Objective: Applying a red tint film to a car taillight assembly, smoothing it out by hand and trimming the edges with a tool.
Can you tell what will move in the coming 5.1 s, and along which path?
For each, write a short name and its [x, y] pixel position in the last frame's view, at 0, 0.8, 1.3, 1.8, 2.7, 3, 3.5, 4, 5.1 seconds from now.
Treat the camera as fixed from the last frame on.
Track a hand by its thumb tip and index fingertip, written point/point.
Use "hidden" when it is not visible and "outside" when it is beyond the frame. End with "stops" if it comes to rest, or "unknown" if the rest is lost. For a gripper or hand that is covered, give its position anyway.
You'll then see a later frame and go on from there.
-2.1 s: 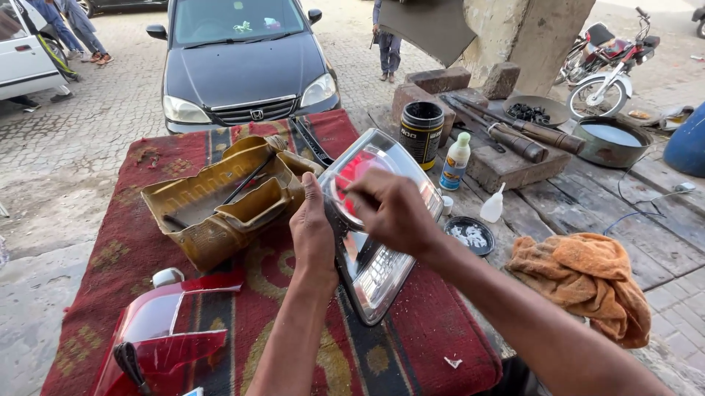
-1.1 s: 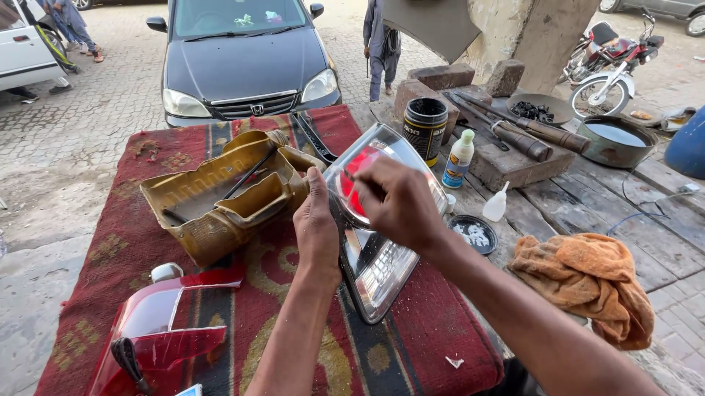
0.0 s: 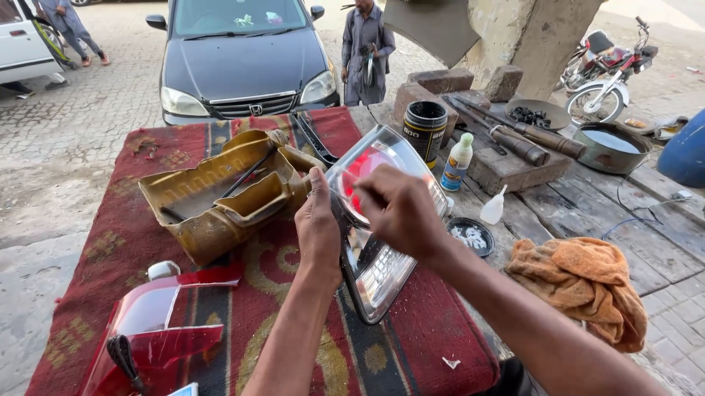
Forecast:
clear and red car taillight assembly: [380, 222] [383, 223] [387, 223] [386, 223] [386, 220] [380, 222] [379, 221] [377, 220] [336, 175]
flat metal cutter blade: [352, 178] [364, 175] [346, 192] [350, 181] [353, 183] [381, 152] [373, 168] [366, 178] [365, 177]
left hand: [316, 170]/[338, 175] [319, 165]/[352, 201] [320, 168]/[353, 199] [315, 172]/[340, 178] [318, 166]/[332, 171] [316, 170]/[333, 173] [323, 168]/[352, 179] [342, 165]/[347, 188] [349, 164]/[347, 185]
right hand: [357, 193]/[351, 194] [369, 184]/[368, 186] [353, 199]/[347, 201] [357, 193]/[353, 196] [360, 192]/[356, 196] [388, 162]/[385, 163] [382, 173]/[374, 173] [373, 188]/[368, 183] [364, 191]/[361, 184]

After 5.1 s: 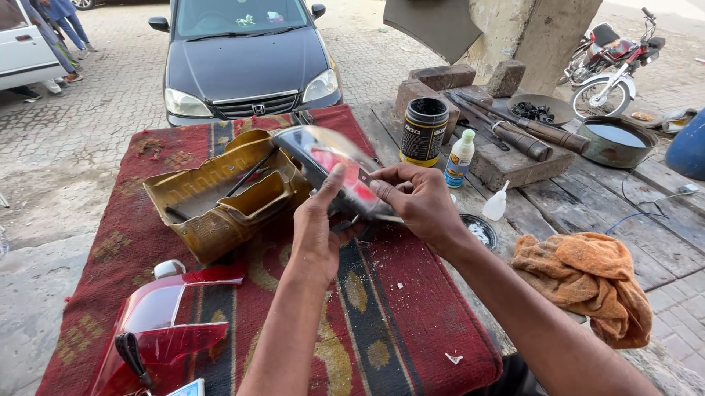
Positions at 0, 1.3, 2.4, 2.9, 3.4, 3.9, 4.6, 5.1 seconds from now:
clear and red car taillight assembly: [336, 176] [332, 187] [355, 184] [371, 173] [363, 169] stops
flat metal cutter blade: [366, 177] [355, 190] [404, 289] stops
left hand: [348, 164]/[347, 185] [335, 197]/[338, 202] [322, 178]/[325, 195] [373, 166]/[335, 147] [417, 179]/[421, 163] [425, 175]/[422, 186] [456, 102]/[454, 128] [342, 73]/[362, 59]
right hand: [364, 191]/[362, 184] [367, 197]/[360, 198] [386, 243]/[374, 239] [419, 163]/[403, 175] [442, 161]/[419, 171] [446, 169]/[426, 177] [431, 134]/[418, 123] [410, 137]/[401, 115]

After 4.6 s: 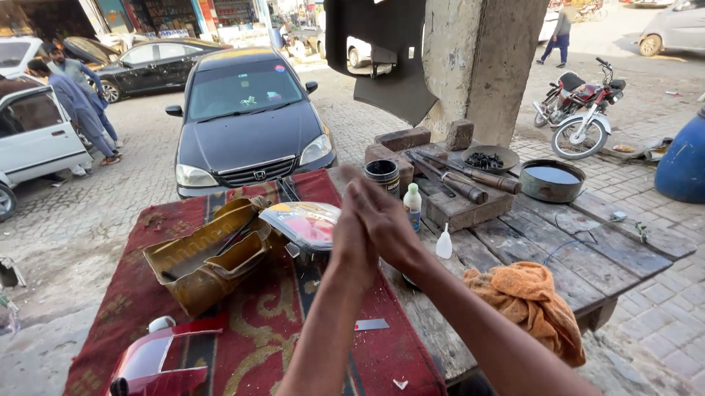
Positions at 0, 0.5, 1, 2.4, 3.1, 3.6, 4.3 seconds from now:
clear and red car taillight assembly: [310, 225] [310, 225] [318, 232] [323, 233] [324, 233] [322, 253] [328, 256]
left hand: [354, 175]/[373, 190] [268, 167]/[298, 149] [335, 224]/[288, 236] [312, 233]/[300, 226] [311, 234]/[298, 224] [295, 237]/[288, 219] [307, 253]/[307, 228]
right hand: [357, 196]/[354, 187] [343, 199]/[340, 182] [350, 223]/[370, 221] [335, 235]/[368, 230] [335, 238]/[371, 231] [351, 263]/[365, 271] [352, 286]/[343, 275]

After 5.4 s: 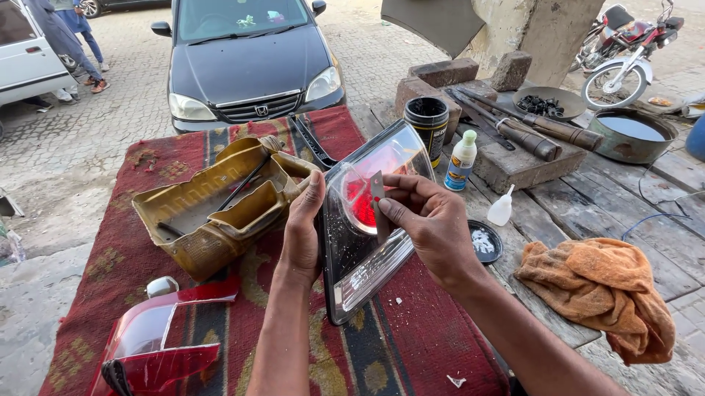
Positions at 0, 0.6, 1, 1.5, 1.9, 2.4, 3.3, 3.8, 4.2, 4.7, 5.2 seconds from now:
clear and red car taillight assembly: [367, 218] [367, 220] [369, 221] [367, 223] [363, 228] [368, 231] [366, 233] [368, 230] [368, 235] [371, 230] [373, 230]
flat metal cutter blade: [380, 206] [385, 208] [396, 201] [379, 164] [348, 163] [345, 171] [338, 177] [333, 178] [340, 178] [337, 169] [353, 169]
left hand: [330, 173]/[357, 167] [325, 173]/[351, 171] [327, 176]/[351, 175] [329, 174]/[355, 172] [308, 163]/[351, 148] [369, 216]/[357, 172] [375, 223]/[364, 195] [378, 222]/[363, 197] [382, 232]/[368, 185] [377, 231]/[364, 182] [383, 234]/[367, 180]
right hand: [379, 204]/[381, 179] [383, 211]/[389, 171] [398, 218]/[386, 181] [375, 173]/[374, 162] [358, 170]/[353, 159] [355, 176]/[349, 171] [350, 181]/[336, 184] [350, 183]/[337, 184] [350, 187]/[341, 184] [353, 179]/[344, 172] [362, 178]/[351, 169]

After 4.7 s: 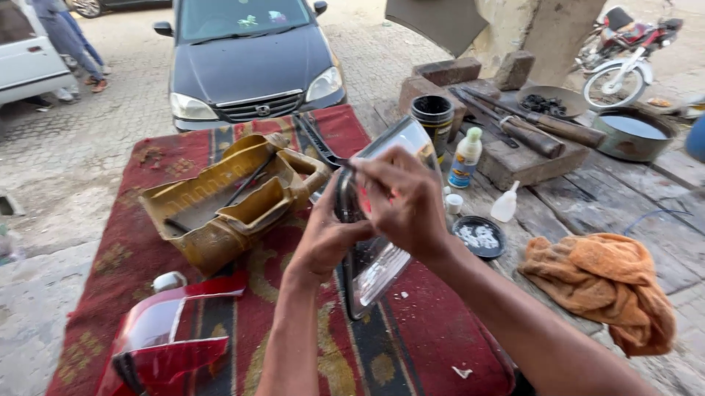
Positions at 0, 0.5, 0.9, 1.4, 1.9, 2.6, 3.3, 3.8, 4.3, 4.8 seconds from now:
flat metal cutter blade: [344, 163] [360, 162] [357, 160] [355, 161] [340, 183] [338, 177] [351, 165] [357, 180] [356, 184] [368, 166]
left hand: [383, 224]/[370, 175] [390, 226]/[374, 173] [389, 227]/[376, 177] [388, 225]/[376, 179] [393, 224]/[375, 186] [389, 230]/[378, 191] [380, 226]/[374, 172] [383, 237]/[367, 180] [389, 226]/[378, 162] [391, 226]/[381, 162]
right hand: [360, 172]/[351, 165] [369, 171]/[358, 162] [366, 166]/[359, 160] [365, 168]/[355, 161] [353, 190]/[339, 189] [348, 180]/[333, 181] [361, 167]/[352, 164] [362, 183]/[357, 185] [362, 192]/[357, 195] [378, 173]/[373, 172]

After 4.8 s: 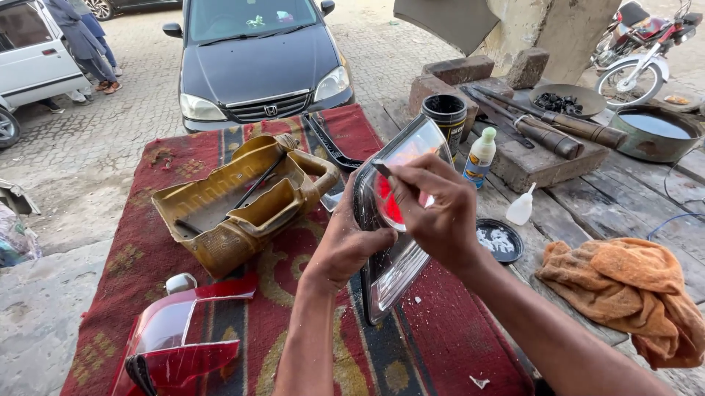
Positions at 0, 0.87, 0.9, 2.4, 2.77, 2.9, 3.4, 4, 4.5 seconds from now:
flat metal cutter blade: [382, 168] [377, 163] [379, 172] [374, 160] [370, 161] [382, 145] [352, 166] [374, 151] [359, 163]
left hand: [405, 230]/[394, 163] [396, 232]/[385, 164] [396, 232]/[384, 165] [401, 234]/[392, 175] [400, 215]/[389, 168] [401, 213]/[390, 168] [389, 207]/[378, 180] [408, 208]/[393, 165] [402, 206]/[388, 179]
right hand: [392, 175]/[387, 175] [380, 178]/[372, 182] [378, 178]/[370, 183] [387, 166]/[376, 160] [386, 167]/[377, 159] [392, 156]/[386, 145] [365, 173]/[353, 166] [385, 162]/[375, 156] [370, 168]/[360, 166]

